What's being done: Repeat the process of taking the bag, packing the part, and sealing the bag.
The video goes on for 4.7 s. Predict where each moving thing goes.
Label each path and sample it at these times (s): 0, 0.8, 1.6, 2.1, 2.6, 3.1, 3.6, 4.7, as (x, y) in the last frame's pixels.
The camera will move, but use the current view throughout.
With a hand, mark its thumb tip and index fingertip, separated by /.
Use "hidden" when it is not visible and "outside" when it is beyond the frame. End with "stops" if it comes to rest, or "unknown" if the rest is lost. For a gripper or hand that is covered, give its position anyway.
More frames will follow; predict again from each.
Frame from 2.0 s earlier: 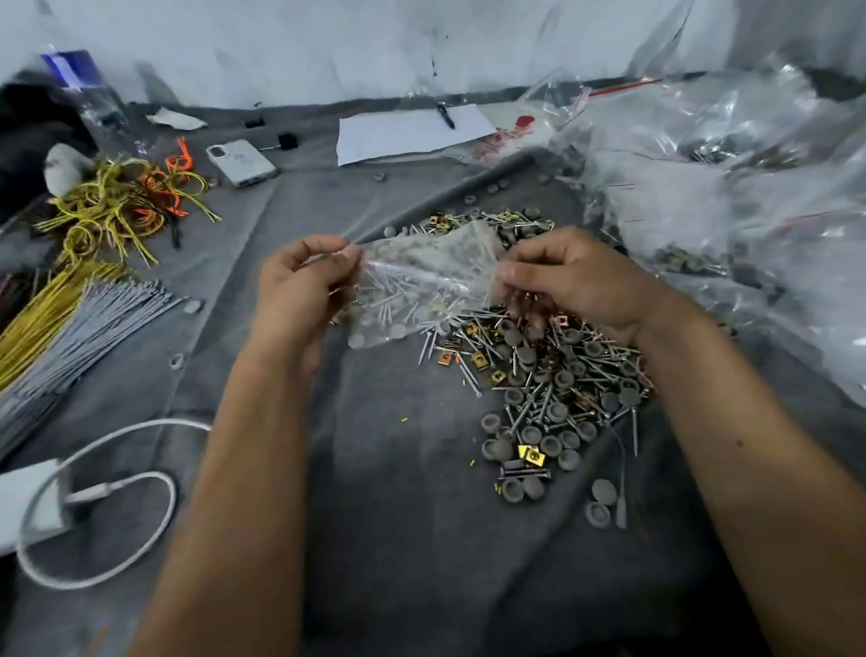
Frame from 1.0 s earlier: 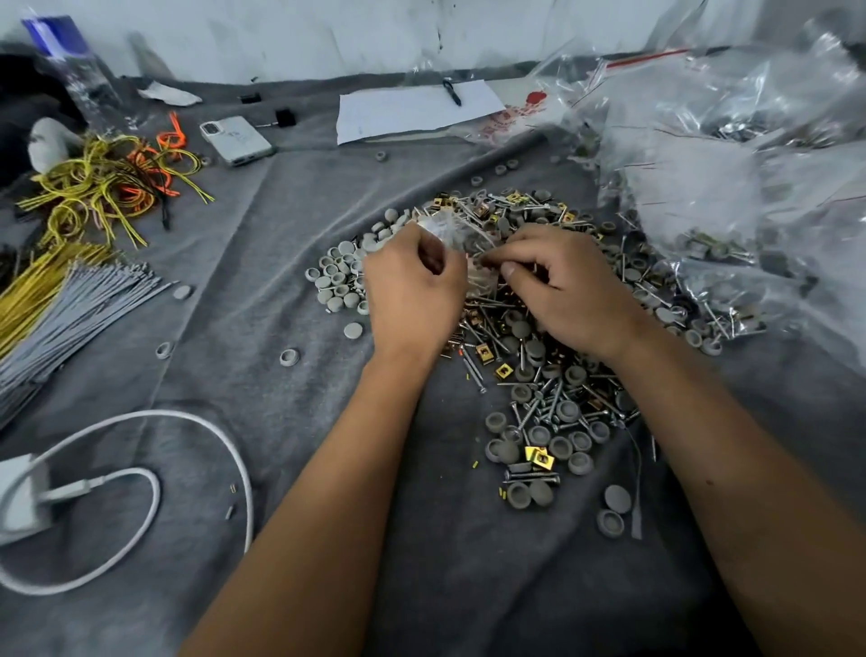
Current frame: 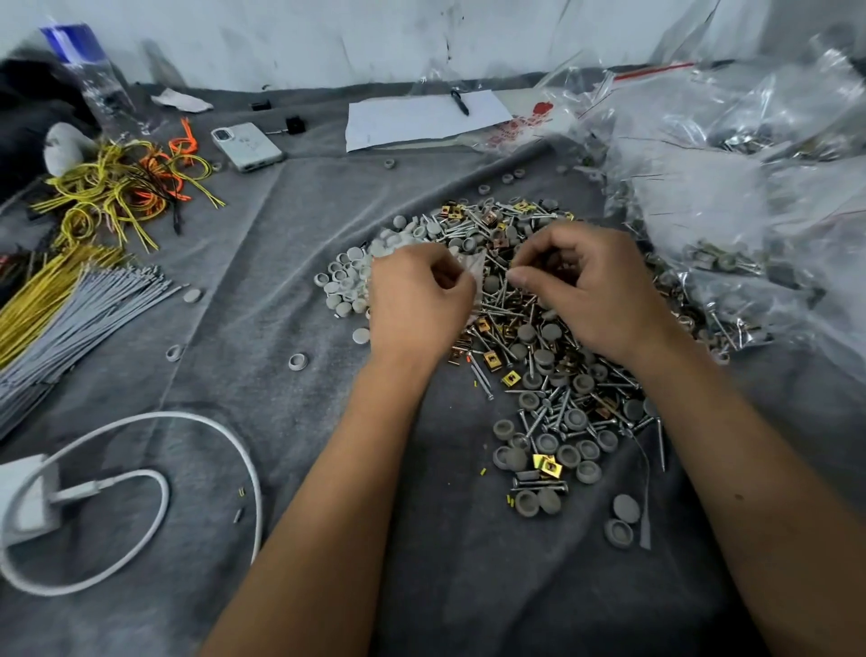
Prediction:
small clear zip bag of parts: (453, 274) (478, 301) (449, 268) (474, 298) (477, 292) (456, 275) (472, 284) (487, 296)
left hand: (460, 277)/(464, 286) (483, 266)/(490, 271) (435, 260)/(444, 258) (476, 268)/(476, 266) (469, 264)/(471, 264) (441, 245)/(447, 240) (459, 258)/(464, 257) (475, 267)/(480, 267)
right hand: (508, 276)/(514, 267) (492, 304)/(497, 271) (513, 314)/(522, 297) (505, 292)/(509, 277) (509, 279)/(511, 264) (514, 340)/(514, 320) (516, 343)/(527, 317) (515, 280)/(517, 253)

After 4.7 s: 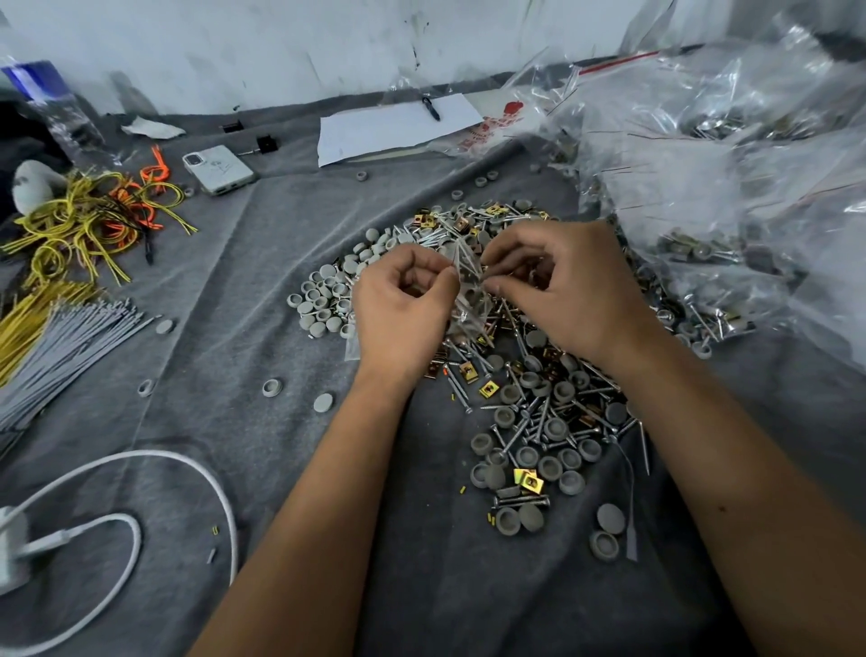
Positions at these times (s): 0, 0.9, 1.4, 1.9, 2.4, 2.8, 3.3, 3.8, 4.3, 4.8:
small clear zip bag of parts: (460, 305) (442, 293) (453, 313) (453, 309) (450, 296) (449, 298) (449, 308) (439, 291) (455, 307) (439, 305)
left hand: (446, 276)/(450, 276) (423, 274)/(432, 269) (447, 281)/(451, 277) (439, 277)/(445, 275) (432, 273)/(438, 272) (434, 271)/(439, 272) (439, 273)/(442, 273) (424, 265)/(428, 267) (449, 275)/(451, 276) (430, 268)/(435, 265)
right hand: (485, 287)/(484, 260) (477, 374)/(461, 353) (474, 299)/(462, 265) (488, 299)/(474, 296) (492, 300)/(484, 288) (471, 281)/(479, 264) (466, 292)/(466, 267) (497, 345)/(505, 326) (473, 304)/(463, 283) (472, 287)/(463, 280)

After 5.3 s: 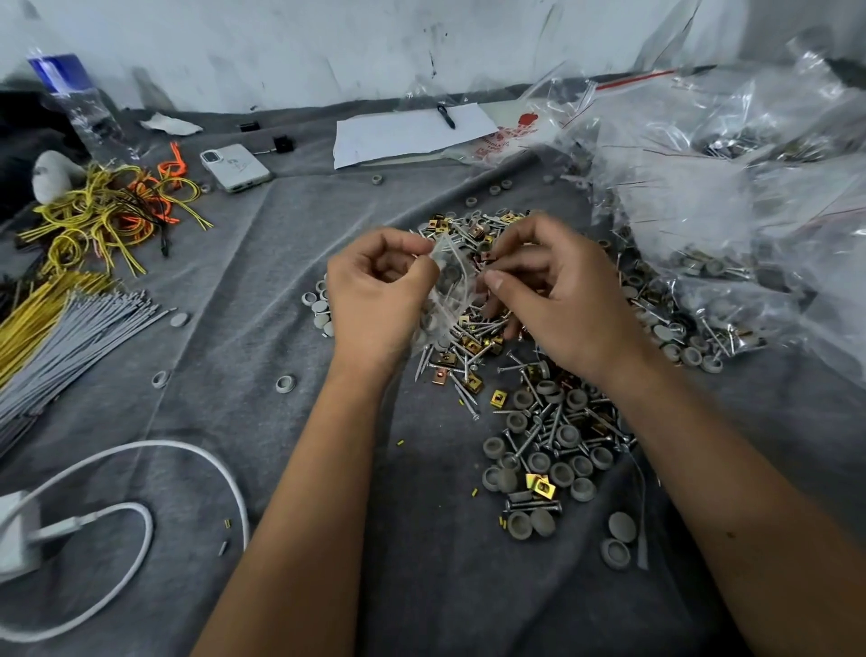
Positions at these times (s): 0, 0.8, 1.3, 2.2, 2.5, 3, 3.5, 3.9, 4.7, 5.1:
small clear zip bag of parts: (441, 301) (437, 303) (444, 305) (455, 319) (438, 301) (436, 302) (453, 314) (457, 314) (437, 301) (435, 300)
left hand: (422, 266)/(427, 254) (423, 271)/(429, 265) (436, 274)/(440, 265) (449, 277)/(454, 271) (424, 265)/(429, 254) (419, 264)/(427, 255) (443, 277)/(450, 268) (455, 281)/(462, 274) (423, 263)/(433, 251) (420, 262)/(430, 250)
right hand: (492, 279)/(498, 263) (460, 342)/(465, 337) (509, 293)/(502, 279) (477, 301)/(471, 286) (467, 311)/(474, 305) (454, 383)/(463, 379) (481, 293)/(475, 281) (486, 299)/(480, 283) (473, 307)/(479, 303) (445, 386)/(449, 381)

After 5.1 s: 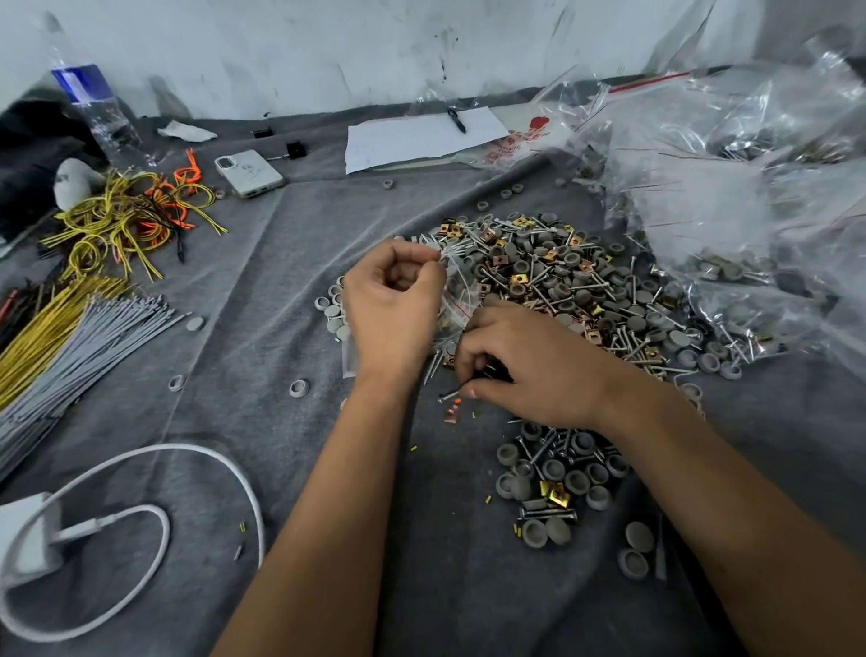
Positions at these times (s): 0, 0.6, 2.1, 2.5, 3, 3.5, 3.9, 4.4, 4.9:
small clear zip bag of parts: (448, 305) (457, 325) (417, 314) (444, 344) (438, 345) (426, 329) (426, 329) (456, 342) (434, 336)
silver screw: (452, 394) (496, 278) hidden hidden hidden hidden hidden hidden hidden
left hand: (433, 267)/(443, 255) (451, 275)/(458, 264) (403, 265)/(406, 256) (458, 301)/(464, 287) (452, 286)/(459, 274) (424, 274)/(434, 264) (420, 274)/(429, 261) (461, 294)/(473, 281) (442, 284)/(454, 268)
right hand: (458, 391)/(462, 386) (513, 273)/(511, 264) (485, 305)/(489, 311) (488, 306)/(487, 292) (477, 307)/(476, 298) (470, 377)/(491, 370) (478, 345)/(485, 348) (496, 306)/(490, 294) (488, 309)/(482, 293)

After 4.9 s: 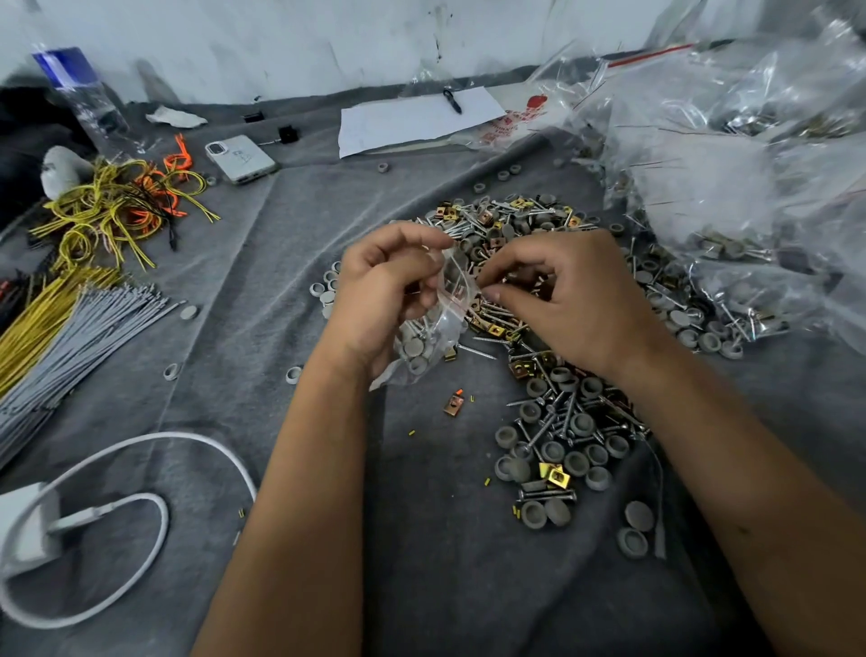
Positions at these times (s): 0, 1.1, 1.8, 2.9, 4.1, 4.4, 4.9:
small clear zip bag of parts: (430, 320) (405, 308) (411, 305) (442, 313) (458, 322) (457, 322) (448, 316)
left hand: (438, 267)/(450, 249) (388, 247)/(394, 230) (396, 249)/(402, 233) (433, 260)/(446, 243) (466, 273)/(476, 257) (459, 272)/(472, 255) (440, 262)/(452, 247)
right hand: (485, 291)/(479, 275) (449, 366)/(441, 342) (457, 387)/(466, 370) (499, 285)/(500, 273) (496, 288)/(492, 266) (493, 285)/(495, 258) (496, 352)/(497, 326)

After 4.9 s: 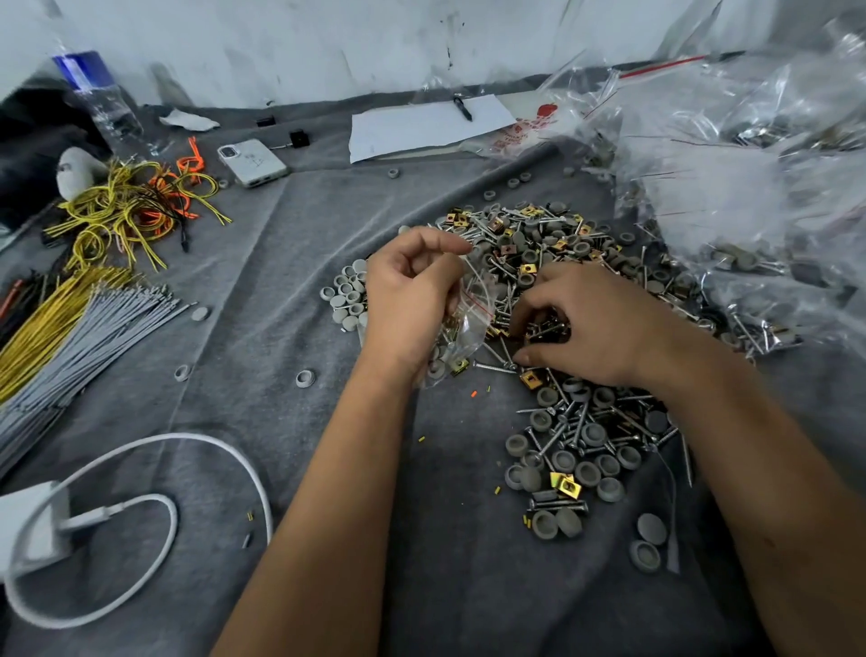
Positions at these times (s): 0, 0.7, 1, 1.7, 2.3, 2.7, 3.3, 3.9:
small clear zip bag of parts: (459, 322) (474, 328) (477, 334) (460, 324) (475, 328) (474, 327) (456, 321) (459, 321)
left hand: (452, 268)/(465, 254) (480, 282)/(493, 265) (486, 284)/(500, 268) (457, 266)/(468, 255) (482, 280)/(493, 266) (478, 276)/(489, 264) (447, 264)/(461, 249) (450, 265)/(462, 252)
right hand: (507, 360)/(507, 334) (522, 265)/(520, 256) (505, 309)/(505, 287) (526, 389)/(528, 371) (501, 300)/(506, 286) (513, 279)/(512, 265) (509, 347)/(512, 325) (517, 337)/(526, 317)

